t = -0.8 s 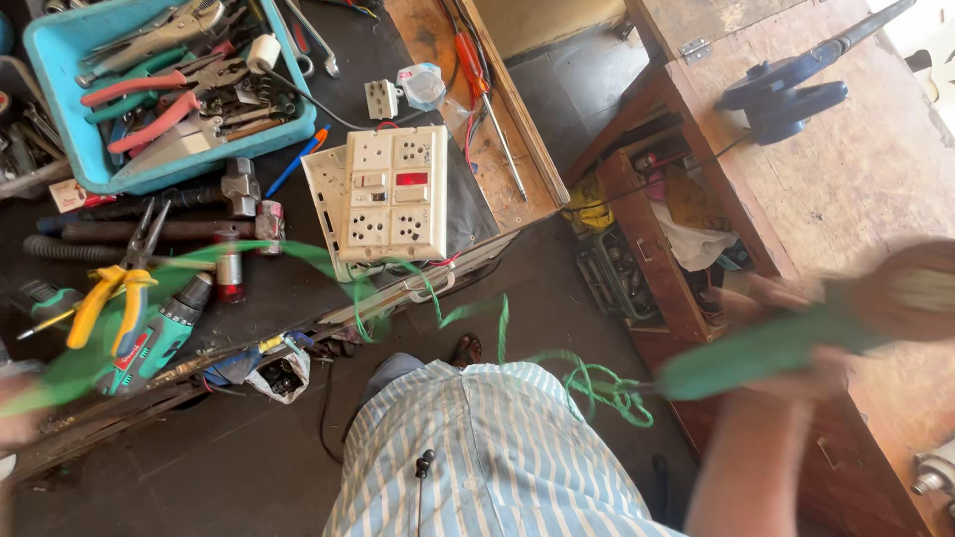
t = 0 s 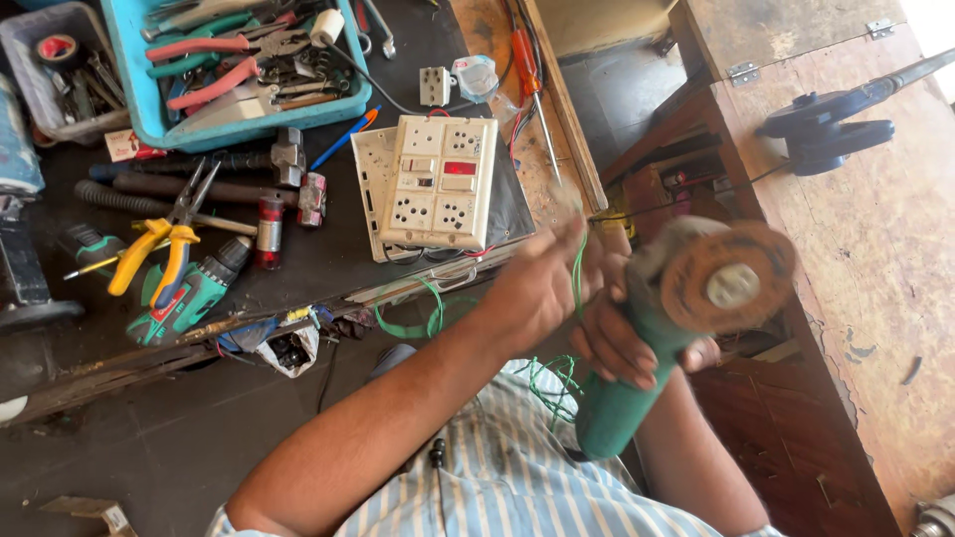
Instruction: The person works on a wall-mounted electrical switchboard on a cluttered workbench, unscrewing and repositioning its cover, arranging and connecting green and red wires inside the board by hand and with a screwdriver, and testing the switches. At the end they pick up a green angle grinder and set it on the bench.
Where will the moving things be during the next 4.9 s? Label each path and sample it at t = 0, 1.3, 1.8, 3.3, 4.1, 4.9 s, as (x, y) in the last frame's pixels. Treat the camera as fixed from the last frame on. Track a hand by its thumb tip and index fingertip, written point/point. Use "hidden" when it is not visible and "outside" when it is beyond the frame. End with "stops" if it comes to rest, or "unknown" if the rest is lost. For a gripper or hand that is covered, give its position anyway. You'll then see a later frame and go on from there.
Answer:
green angle grinder: (657, 328) (714, 301) (698, 296) (537, 388) (520, 401) (520, 391)
green power cord with white plug: (485, 306) (486, 321) (477, 312) (324, 343) stops
left hand: (562, 214)/(590, 225) (382, 200)/(422, 171) (401, 202)/(470, 156) (463, 452)/(475, 388) (444, 462)/(458, 397) (448, 457)/(457, 392)
right hand: (702, 365)/(631, 294) (732, 290)/(715, 260) (715, 288)/(698, 248) (586, 412)/(518, 366) (560, 425)/(495, 372) (572, 412)/(506, 361)

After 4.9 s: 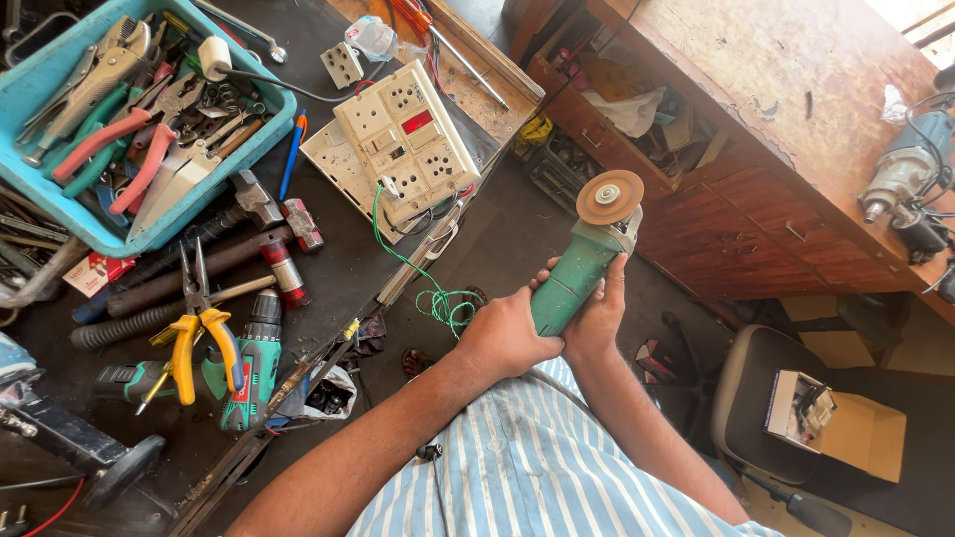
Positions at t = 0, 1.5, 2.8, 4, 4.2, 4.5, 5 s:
green angle grinder: (582, 261) (604, 251) (642, 102) outside outside outside outside
green power cord with white plug: (439, 295) (439, 295) (507, 209) (349, 505) outside outside outside
left hand: (557, 346)/(526, 302) (560, 334)/(539, 290) (403, 155)/(384, 171) outside outside outside (11, 497)/outside
right hand: (635, 244)/(561, 243) (572, 265)/(566, 241) (608, 121)/(598, 110) (444, 327)/(413, 314) (456, 299)/(443, 291) (454, 313)/(442, 300) (485, 318)/(476, 298)

